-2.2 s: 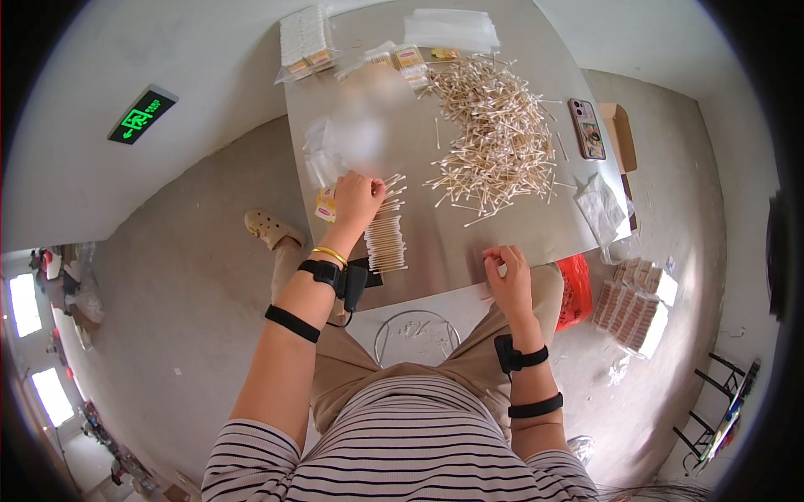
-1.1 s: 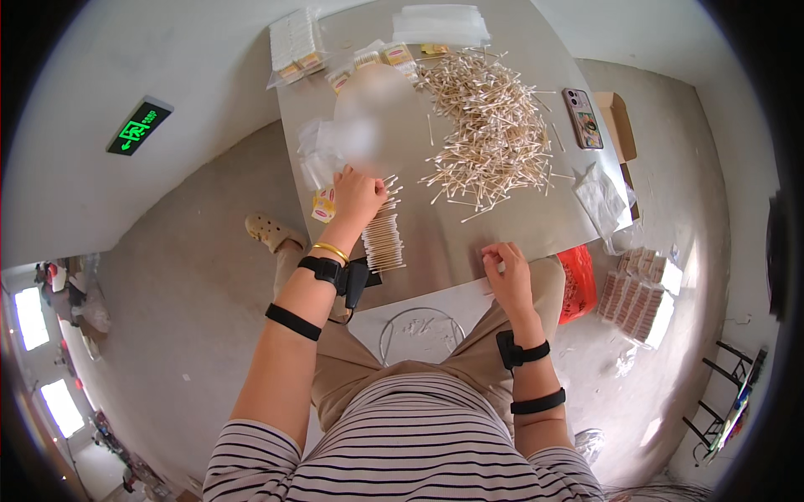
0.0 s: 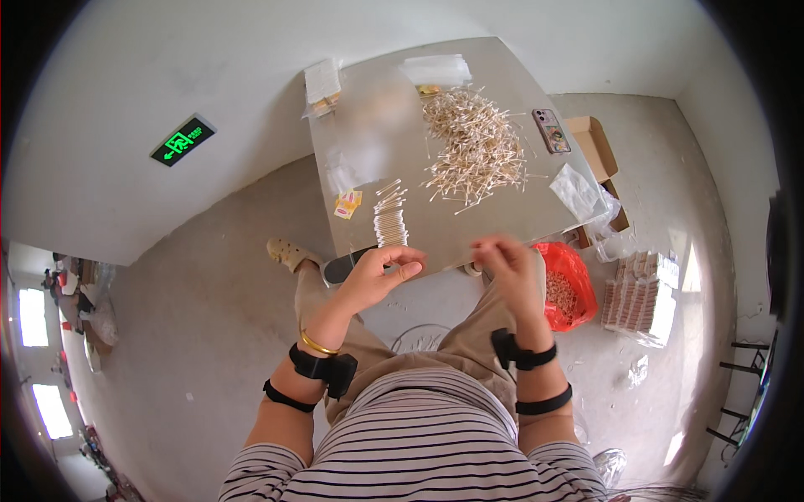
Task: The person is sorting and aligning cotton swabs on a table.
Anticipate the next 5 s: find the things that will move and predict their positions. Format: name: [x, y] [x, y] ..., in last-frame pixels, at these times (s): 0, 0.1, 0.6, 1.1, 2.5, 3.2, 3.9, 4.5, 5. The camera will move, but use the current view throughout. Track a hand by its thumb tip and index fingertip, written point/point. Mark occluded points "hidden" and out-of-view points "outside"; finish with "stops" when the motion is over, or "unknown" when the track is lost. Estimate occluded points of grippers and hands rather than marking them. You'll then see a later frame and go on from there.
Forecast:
wooden cotton swab: [515, 242] [532, 246] hidden hidden hidden hidden hidden hidden hidden
left hand: [419, 267]/[422, 263] [410, 266]/[413, 258] [405, 229]/[385, 201] [412, 223]/[388, 194] [384, 215]/[371, 189] [379, 225]/[367, 200] [414, 224]/[395, 195] stops
right hand: [489, 247]/[481, 247] [544, 250]/[541, 249] [546, 256]/[547, 248] [502, 242]/[500, 236] [399, 202]/[397, 180] [413, 215]/[404, 193] [438, 224]/[434, 203] [441, 192]/[436, 182] [415, 194]/[415, 191]

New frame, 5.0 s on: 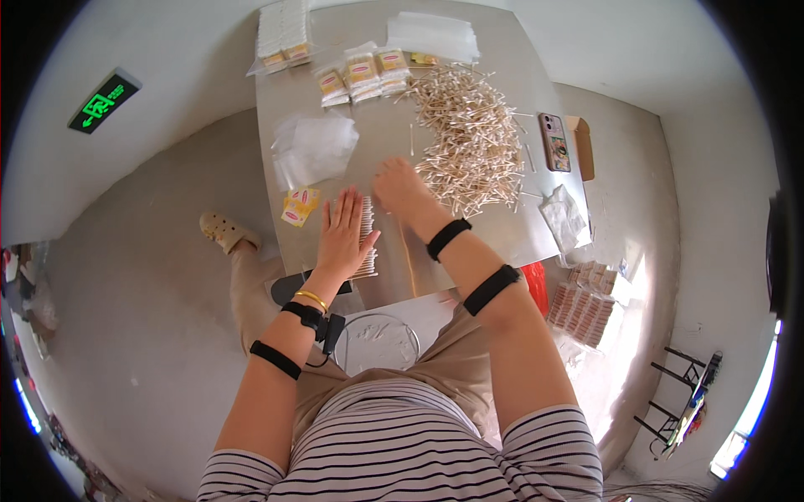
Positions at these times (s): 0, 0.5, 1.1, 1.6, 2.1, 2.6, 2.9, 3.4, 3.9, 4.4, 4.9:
wooden cotton swab: hidden hidden hidden hidden [438, 180] [544, 298] hidden hidden hidden hidden hidden
left hand: [377, 231]/[360, 194] [372, 229]/[356, 192] [377, 194]/[374, 190] [360, 195]/[361, 184] [378, 228]/[363, 188] [417, 221]/[416, 180] [409, 195]/[408, 175] [369, 173]/[369, 171] [350, 183]/[345, 185] [365, 174]/[364, 167] [358, 186]/[358, 182]
right hand: [385, 191]/[384, 186] [469, 196]/[465, 195] [563, 295]/[563, 299] [436, 188]/[436, 186] [439, 182]/[438, 179] [554, 300]/[556, 292] [531, 290]/[533, 281] [448, 225]/[446, 217] [413, 187]/[417, 179] [405, 186]/[408, 180] [398, 172]/[403, 168]

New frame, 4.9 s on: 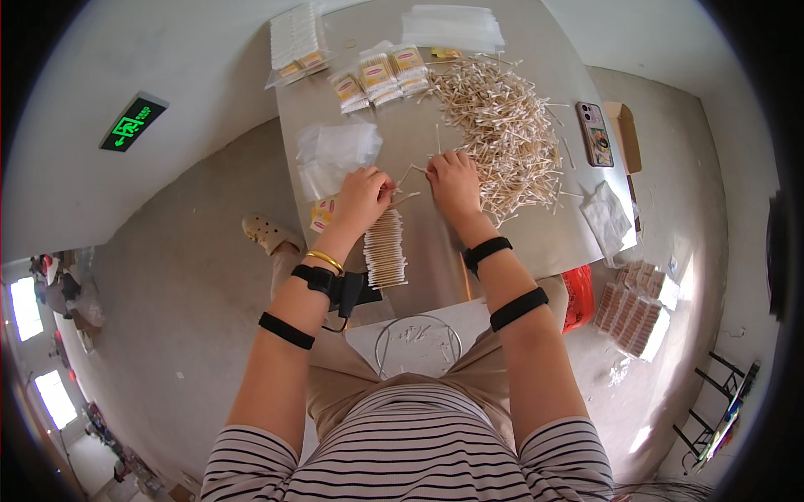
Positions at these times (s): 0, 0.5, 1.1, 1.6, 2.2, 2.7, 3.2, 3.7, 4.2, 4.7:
left hand: [388, 191]/[387, 187] [387, 194]/[388, 186] [380, 189]/[382, 183] [366, 221]/[368, 205] [405, 246]/[380, 207] [408, 243]/[383, 203] [408, 246]/[387, 206] [409, 233]/[383, 192] [405, 200]/[386, 169] [389, 179]/[386, 178]
right hand: [429, 175]/[433, 171] [421, 176]/[420, 169] [406, 192]/[408, 188] [405, 208]/[407, 204] [408, 201]/[409, 198] [410, 199]/[410, 195] [415, 209]/[418, 206] [419, 212]/[422, 212] stops

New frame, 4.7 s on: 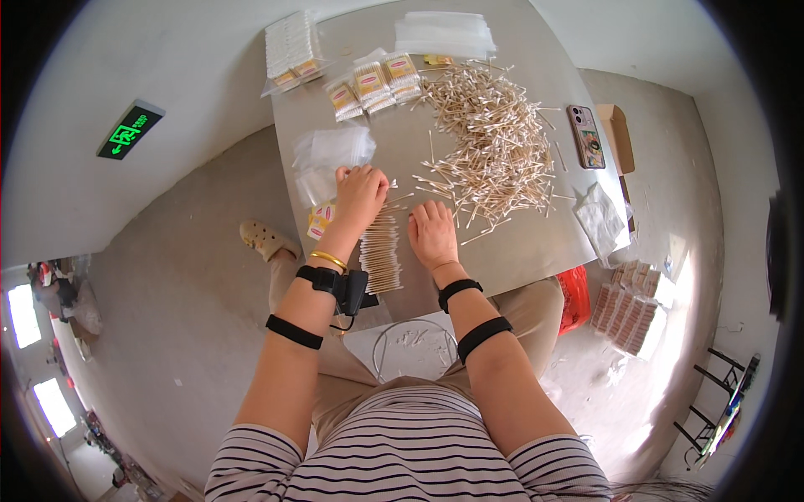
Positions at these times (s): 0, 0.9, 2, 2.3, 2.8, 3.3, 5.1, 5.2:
left hand: [384, 186]/[381, 185] [390, 185]/[387, 183] [381, 203]/[380, 200] [381, 204]/[381, 200] [382, 203]/[380, 197] [380, 255]/[366, 240] [408, 334]/[398, 314] [400, 326]/[390, 308]
right hand: [412, 219]/[415, 218] [411, 220]/[415, 219] [406, 190]/[407, 187] [405, 190]/[406, 190] [405, 186]/[404, 186] [422, 228]/[422, 224] [593, 332]/[601, 324] [572, 319]/[576, 311]

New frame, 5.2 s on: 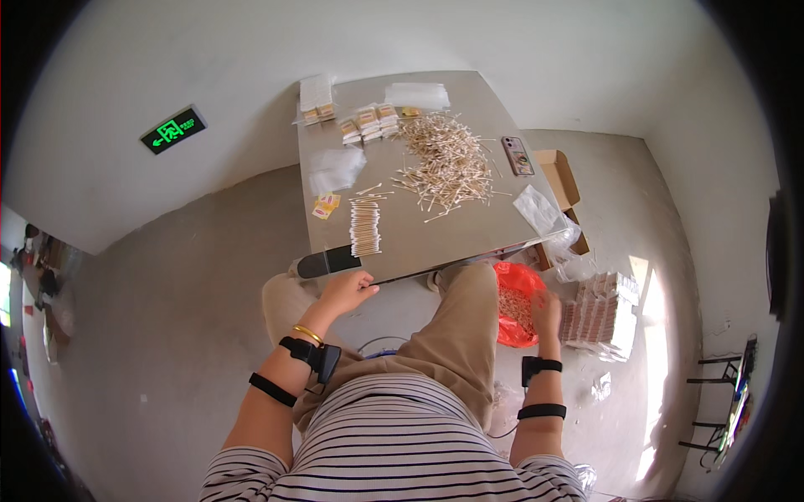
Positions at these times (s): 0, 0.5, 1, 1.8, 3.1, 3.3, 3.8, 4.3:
left hand: [378, 290]/[370, 281] [380, 227]/[371, 210] [372, 199]/[371, 197] [384, 218]/[377, 197] [384, 216]/[374, 190] [385, 216]/[375, 190] [378, 211]/[375, 192] [376, 197]/[375, 196]
right hand: [531, 297]/[534, 292] [415, 234]/[415, 228] [413, 235]/[412, 232] [412, 200]/[412, 192] [397, 199]/[398, 196] [397, 203]/[399, 201] [413, 208]/[415, 207] [422, 204]/[418, 203]

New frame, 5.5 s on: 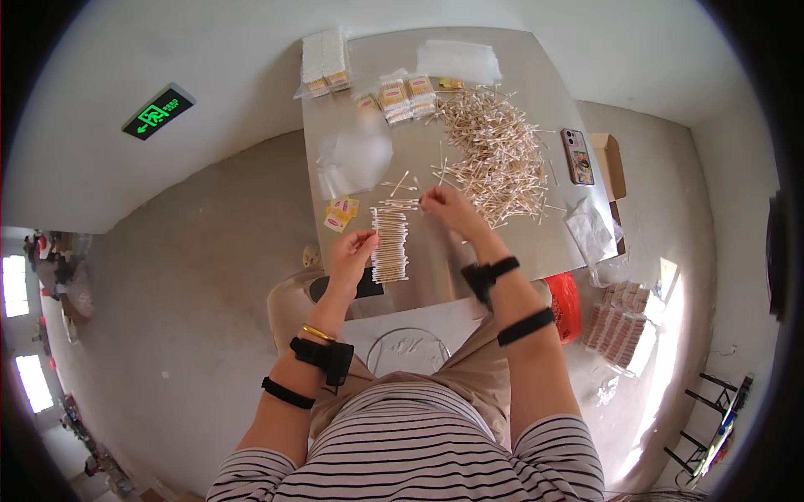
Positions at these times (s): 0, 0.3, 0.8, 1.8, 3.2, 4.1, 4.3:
few cotton swabs: [416, 202] [432, 241] [500, 296] hidden hidden hidden hidden
wooden cotton swab: hidden hidden hidden hidden [522, 291] [568, 351] [566, 352]
wooden cotton swab: hidden hidden hidden hidden [466, 225] [510, 294] [515, 300]
left hand: [371, 237]/[373, 232] [419, 255]/[421, 251] [483, 303]/[497, 285] [410, 214]/[411, 213] [457, 238]/[459, 232] [497, 314]/[501, 304] [502, 321]/[507, 313]
right hand: [422, 202]/[422, 206] [428, 250]/[424, 253] [512, 293]/[509, 291] [481, 269]/[484, 257] [523, 299]/[525, 290] [575, 354]/[568, 340] [573, 354]/[567, 344]

